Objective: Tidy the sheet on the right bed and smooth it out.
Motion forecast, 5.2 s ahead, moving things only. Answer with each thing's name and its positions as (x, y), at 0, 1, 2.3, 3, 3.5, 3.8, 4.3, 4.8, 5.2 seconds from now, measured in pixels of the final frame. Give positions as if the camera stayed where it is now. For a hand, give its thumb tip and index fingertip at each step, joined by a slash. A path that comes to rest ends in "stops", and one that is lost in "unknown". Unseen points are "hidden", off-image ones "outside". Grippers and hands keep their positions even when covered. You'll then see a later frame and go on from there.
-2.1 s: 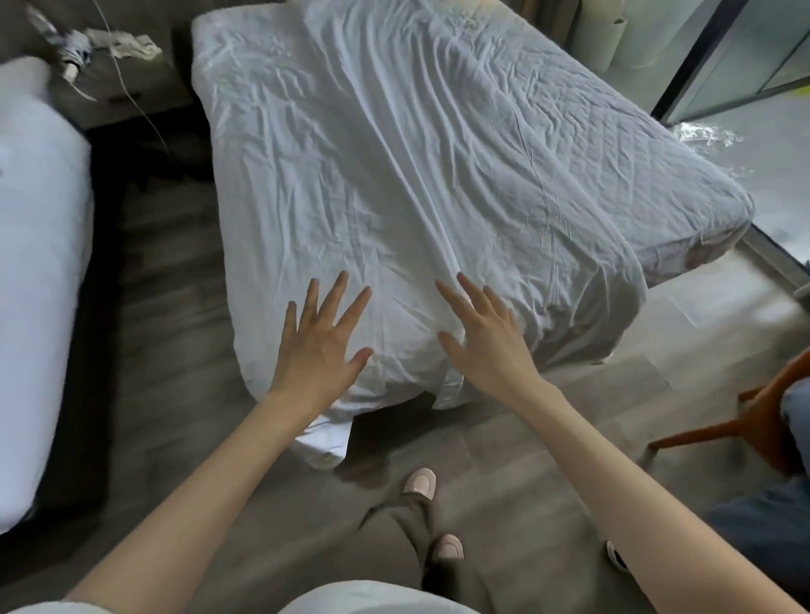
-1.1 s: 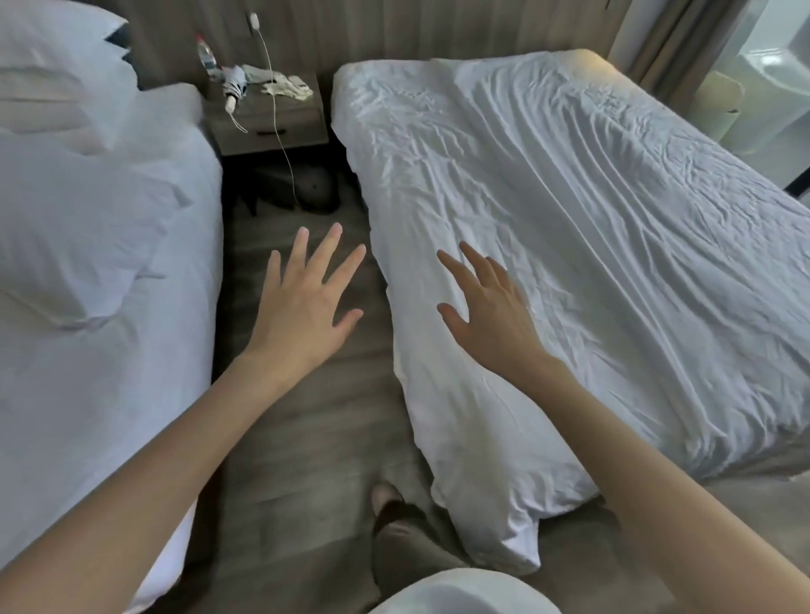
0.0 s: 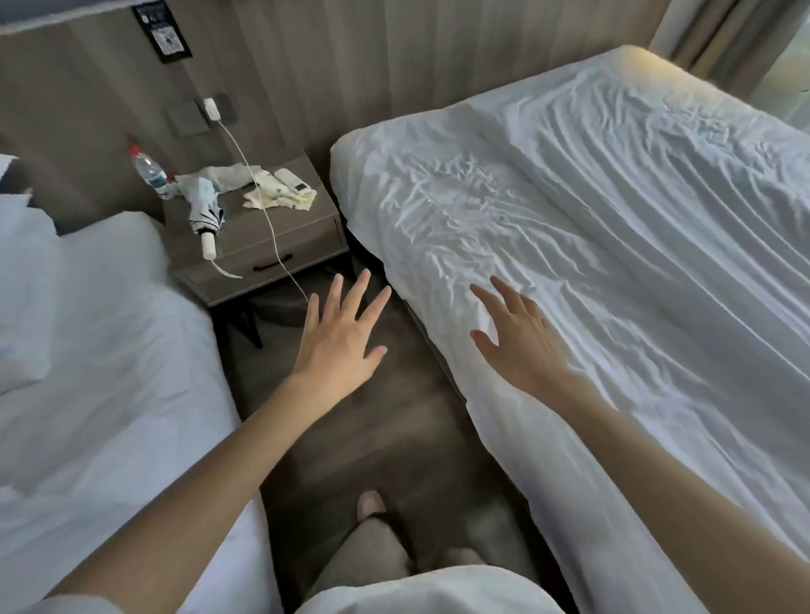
white bed sheet: (633, 279) (633, 279) (518, 172) (533, 139) (559, 101) (590, 85) (665, 98) (627, 131) (602, 122)
left hand: (386, 341)/(384, 281) (398, 221)/(418, 196) (434, 180)/(452, 168) (465, 141)/(474, 134) (463, 141)/(488, 102) (481, 82)/(495, 74) (572, 63)/(584, 63) (540, 113)/(542, 99) (520, 107)/(503, 93)
right hand: (474, 331)/(475, 283) (428, 245)/(440, 234) (501, 196)/(505, 196) (497, 165)/(504, 156) (535, 88)/(541, 100) (572, 82)/(573, 92) (653, 94)/(648, 109) (588, 153)/(605, 143) (578, 127)/(593, 132)

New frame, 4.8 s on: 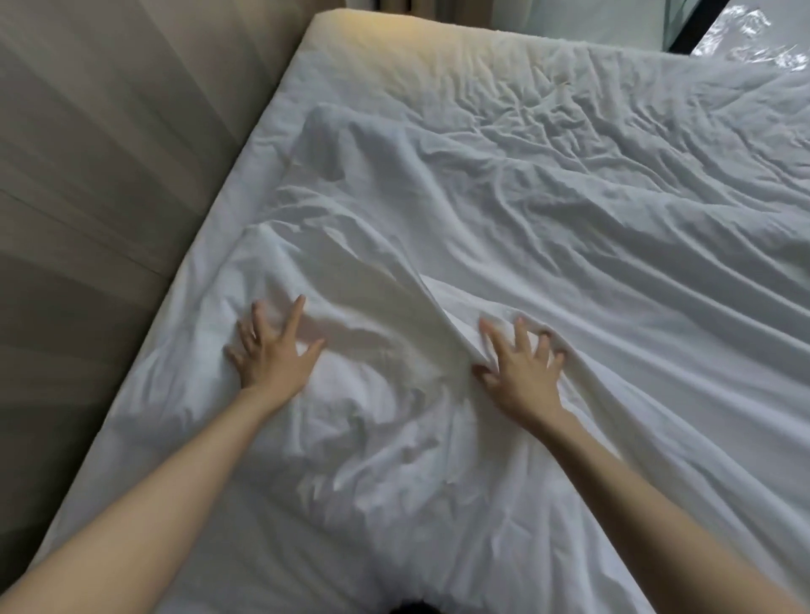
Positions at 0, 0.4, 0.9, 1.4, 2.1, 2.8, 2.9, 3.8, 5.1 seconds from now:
white bed sheet: (532, 317) (471, 306) (423, 318) (398, 329) (406, 332) (463, 325) (466, 333) (620, 266) (620, 266)
left hand: (324, 338)/(299, 297) (271, 339)/(209, 314) (148, 403)/(125, 385) (149, 367)/(146, 382) (266, 394)/(247, 362) (298, 388)/(290, 355) (259, 391)/(244, 360) outside unknown
right hand: (477, 366)/(484, 318) (419, 325)/(438, 291) (364, 320)/(375, 327) (307, 359)/(326, 338) (372, 410)/(369, 356) (409, 389)/(403, 333) (412, 395)/(396, 341) outside unknown

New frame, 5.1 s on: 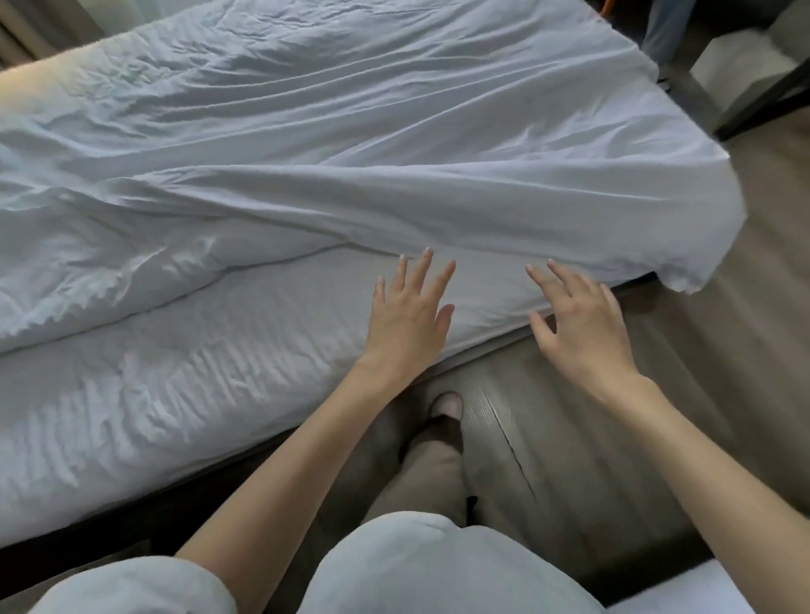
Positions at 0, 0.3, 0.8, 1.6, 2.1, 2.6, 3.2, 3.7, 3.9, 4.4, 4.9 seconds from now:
white bed sheet: (367, 158) (367, 158) (367, 158) (568, 174) (586, 95) (647, 1) outside outside outside outside outside
left hand: (451, 301)/(449, 255) (520, 250)/(521, 213) (580, 219)/(571, 194) (591, 271)/(582, 226) (639, 215)/(636, 167) (701, 61)/(698, 15) outside/(717, 28) outside outside outside (669, 56)/(632, 49)
right hand: (533, 314)/(535, 267) (604, 265)/(603, 232) (635, 237)/(630, 214) (638, 252)/(625, 238) (695, 178)/(688, 173) (767, 24)/(755, 29) outside outside outside outside outside

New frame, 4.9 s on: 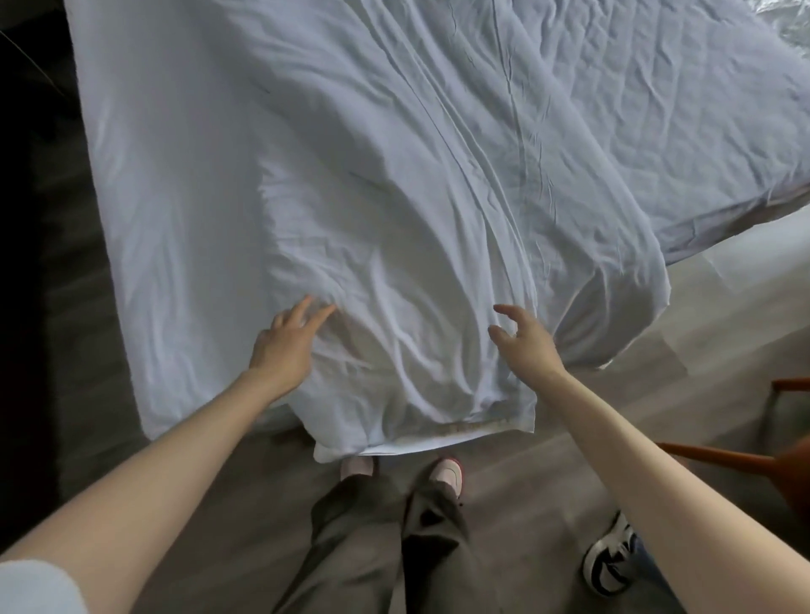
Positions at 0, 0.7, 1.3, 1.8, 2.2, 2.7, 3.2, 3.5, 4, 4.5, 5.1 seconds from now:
white bed sheet: (430, 177) (383, 195) (346, 171) (332, 208) (348, 213) (316, 224) (321, 217) (343, 234) (378, 247) (366, 246) (473, 116)
left hand: (297, 345)/(328, 299) (247, 263)/(293, 230) (262, 236)/(274, 232) (228, 368)/(241, 359) (266, 308)/(302, 299) (175, 329)/(198, 327) (266, 342)/(281, 314) (299, 377)/(299, 331) (334, 378)/(323, 338) (305, 421)/(304, 367) (103, 469)/(86, 406)
right hand: (494, 323)/(497, 302) (277, 331)/(332, 296) (313, 339)/(309, 333) (304, 452)/(309, 431) (306, 402)/(334, 379) (258, 433)/(254, 422) (359, 379)/(409, 367) (363, 345)/(409, 340) (459, 382)/(472, 344) (368, 416)/(367, 376) (179, 452)/(166, 393)

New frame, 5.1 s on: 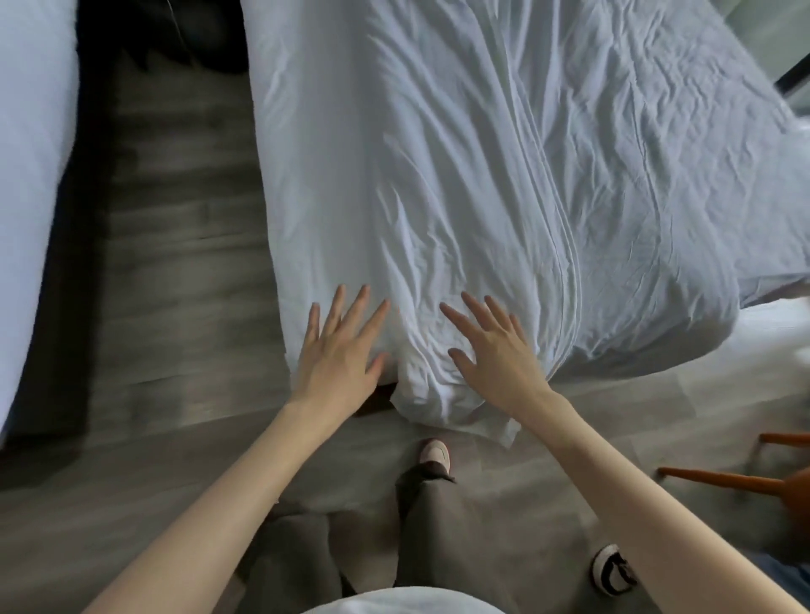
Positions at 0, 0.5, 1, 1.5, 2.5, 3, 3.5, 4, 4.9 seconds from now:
white bed sheet: (532, 165) (532, 165) (532, 165) (532, 165) (532, 165) (532, 165) outside outside outside
left hand: (385, 346)/(385, 292) (31, 235)/(15, 140) outside outside outside outside outside outside outside
right hand: (450, 345)/(445, 297) (178, 255)/(168, 175) (91, 36)/outside outside outside outside outside outside outside

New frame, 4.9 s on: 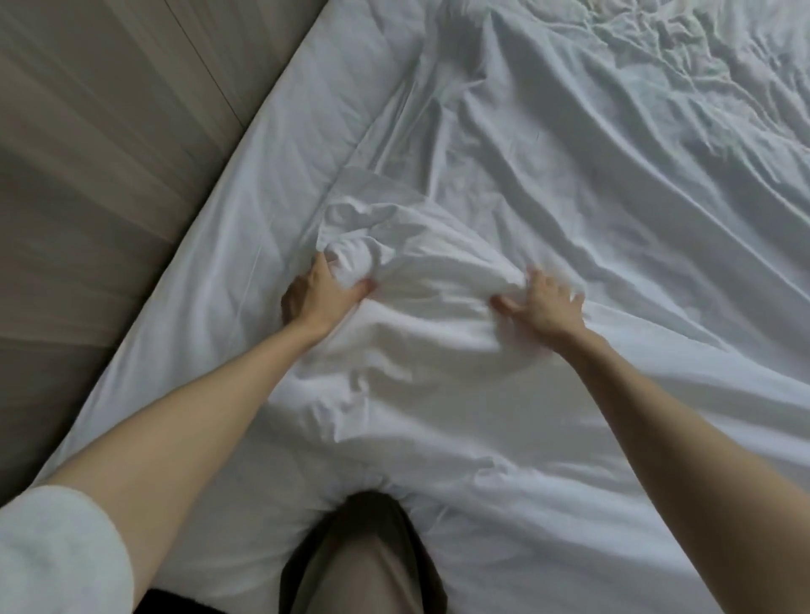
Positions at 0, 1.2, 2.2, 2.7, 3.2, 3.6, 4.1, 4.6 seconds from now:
white bed sheet: (582, 317) (506, 272) outside outside stops
left hand: (377, 280)/(323, 254) (358, 302)/(312, 278) outside/(782, 334) outside outside outside outside outside/(786, 390)
right hand: (498, 298)/(527, 276) (384, 269)/(320, 221) outside outside outside outside outside outside

